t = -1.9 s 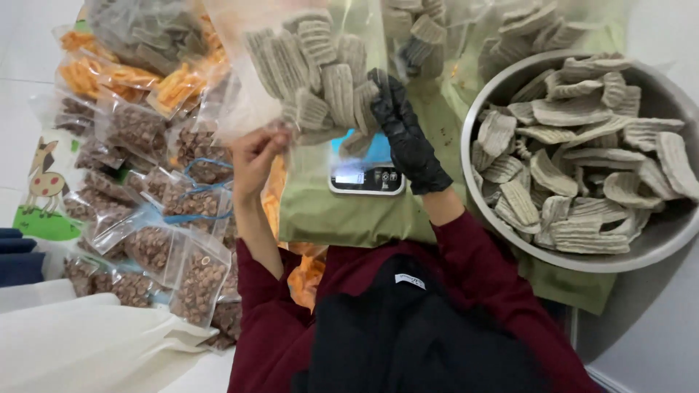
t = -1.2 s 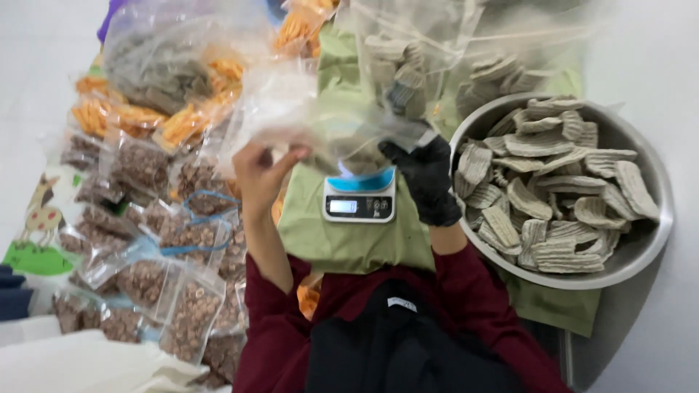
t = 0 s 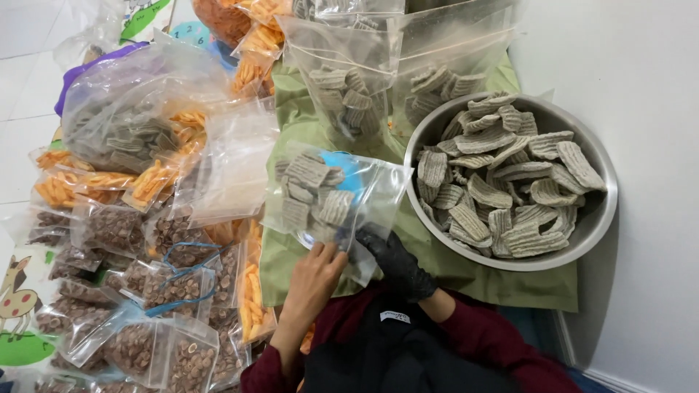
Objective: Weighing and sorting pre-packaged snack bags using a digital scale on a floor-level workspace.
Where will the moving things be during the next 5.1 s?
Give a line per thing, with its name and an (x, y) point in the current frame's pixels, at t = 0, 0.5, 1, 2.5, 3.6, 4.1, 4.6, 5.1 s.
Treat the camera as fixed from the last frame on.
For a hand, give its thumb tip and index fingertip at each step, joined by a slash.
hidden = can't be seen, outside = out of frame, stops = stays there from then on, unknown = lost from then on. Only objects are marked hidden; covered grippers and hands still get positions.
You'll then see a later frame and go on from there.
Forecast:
clear zip bag of grey ridged crackers: (333, 205) (341, 191) (347, 187) (344, 187) (332, 201) (328, 203) (329, 205) (323, 210)
left hand: (337, 262)/(338, 260) (342, 262)/(350, 271) (349, 241)/(357, 248) (349, 244)/(356, 257) (346, 248)/(355, 261) (349, 240)/(348, 263) (354, 242)/(353, 262) (359, 243)/(364, 265)
right hand: (369, 250)/(356, 235) (370, 234)/(358, 225) (374, 243)/(367, 228) (352, 243)/(356, 235) (345, 244)/(353, 240) (352, 233)/(358, 228) (353, 231)/(359, 233) (357, 226)/(365, 226)

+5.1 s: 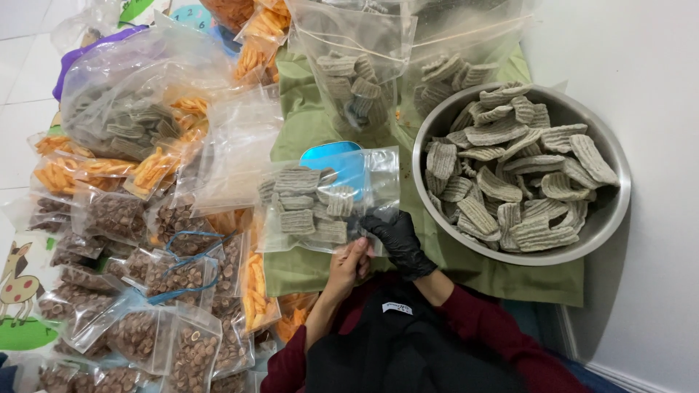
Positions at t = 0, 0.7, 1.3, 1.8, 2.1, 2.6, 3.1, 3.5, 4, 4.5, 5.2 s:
left hand: (361, 237)/(366, 259) (362, 239)/(364, 264) (368, 243)/(377, 258) (352, 234)/(360, 254) (360, 237)/(366, 248) (364, 237)/(368, 258) (350, 230)/(369, 247) stops
right hand: (359, 220)/(367, 220) (359, 226)/(367, 224) (361, 216)/(369, 213) (351, 220)/(356, 229) (358, 215)/(364, 217) (356, 223)/(362, 218) (362, 224)/(361, 212) (361, 221)/(364, 216) (361, 215)/(368, 214) stops

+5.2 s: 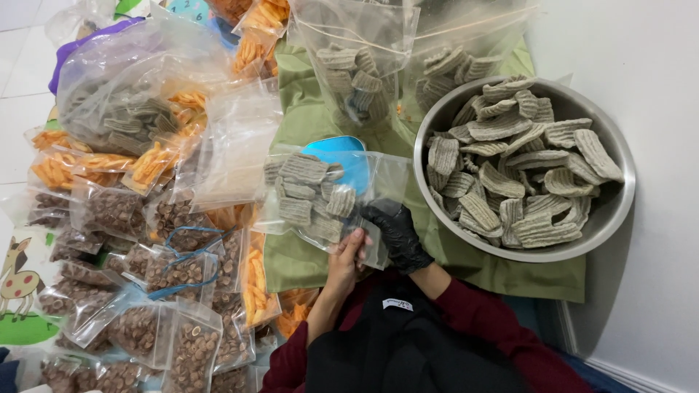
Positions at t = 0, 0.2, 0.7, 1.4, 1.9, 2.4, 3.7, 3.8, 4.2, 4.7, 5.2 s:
left hand: (358, 229)/(369, 241) (360, 233)/(372, 245) (361, 233)/(373, 245) (366, 237)/(377, 249) (369, 239)/(379, 251) (366, 238)/(375, 251) (367, 238)/(374, 253) (366, 235)/(372, 253) (368, 237)/(370, 257) (366, 238)/(375, 251) (368, 238)/(374, 253)
right hand: (363, 215)/(371, 207) (363, 204)/(371, 203) (360, 208)/(372, 206) (362, 205)/(373, 201) (365, 206)/(375, 202) (369, 201)/(374, 199) (366, 207)/(372, 204) (375, 210)/(372, 206) (378, 193)/(375, 206) (372, 203)/(377, 218) (369, 203)/(376, 208)

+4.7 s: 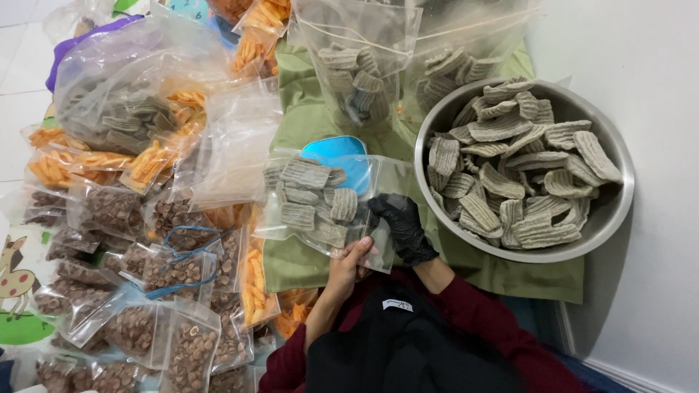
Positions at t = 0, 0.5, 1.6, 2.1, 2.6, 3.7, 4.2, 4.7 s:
right hand: (372, 204)/(377, 219) (369, 203)/(376, 208) (375, 202)/(381, 204) (377, 206)/(381, 209) (377, 205)/(379, 210) (368, 208)/(378, 217) (373, 208)/(371, 216) (357, 226)/(365, 218)

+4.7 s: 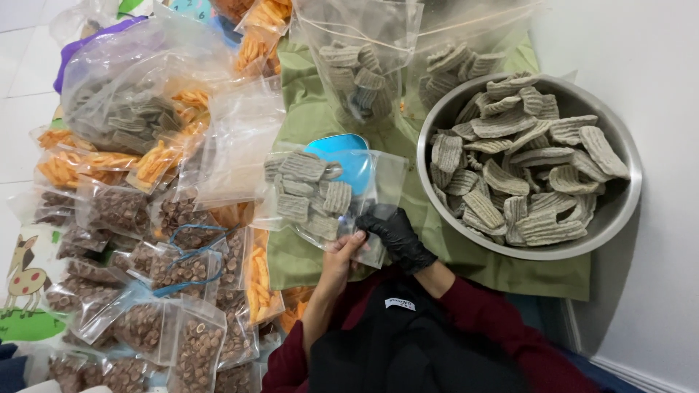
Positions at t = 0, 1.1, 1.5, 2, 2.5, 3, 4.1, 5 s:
clear zip bag of grey ridged crackers: (329, 199) (493, 50) (566, 9) (554, 20) (514, 41) stops
left hand: (362, 233)/(363, 245) (441, 51)/(458, 3) (514, 28)/outside (504, 71)/(505, 21) (353, 149)/(356, 142) (206, 200)/(206, 196) (239, 179)/(237, 170) (264, 171)/(235, 160)
right hand: (358, 223)/(366, 215) (463, 79)/(448, 63) (587, 15)/outside (561, 23)/(559, 3) (478, 86)/(461, 90) (374, 196)/(357, 191) (352, 214)/(340, 213) (351, 216)/(339, 213)

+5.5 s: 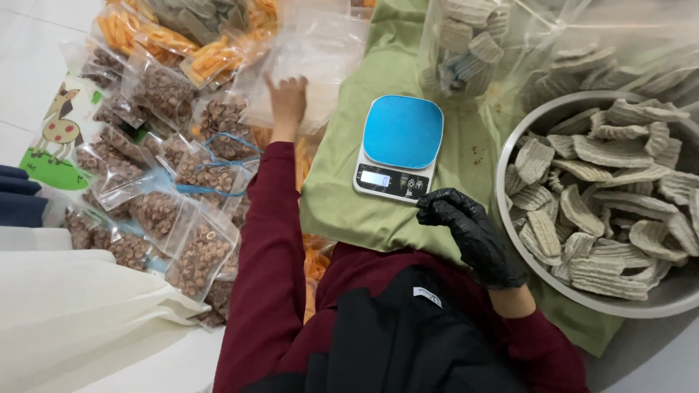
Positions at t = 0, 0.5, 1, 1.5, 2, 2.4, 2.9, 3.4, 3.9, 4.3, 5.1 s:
empty clear zip bag: (309, 71) (311, 74) (404, 138) (344, 136) (432, 178) (403, 191) (405, 181) (400, 176) (370, 183) stops
left hand: (304, 84)/(302, 82) (233, 39)/(244, 27) (287, 78)/(295, 68) (262, 107)/(254, 96) (436, 229)/(444, 216) (420, 221)/(423, 217) (347, 173)/(340, 167) (258, 161)/(284, 122) (320, 164)/(331, 128) (333, 178)/(360, 139) (402, 216)/(393, 182)
right hand: (440, 209)/(425, 207) (434, 203)/(427, 186) (445, 210)/(446, 180) (435, 189)/(455, 165) (406, 247)/(424, 189) (434, 225)/(441, 202) (434, 222)/(445, 204) (432, 214)/(440, 196) (402, 226)/(422, 200) (383, 194)/(390, 189) (407, 190)/(418, 180)

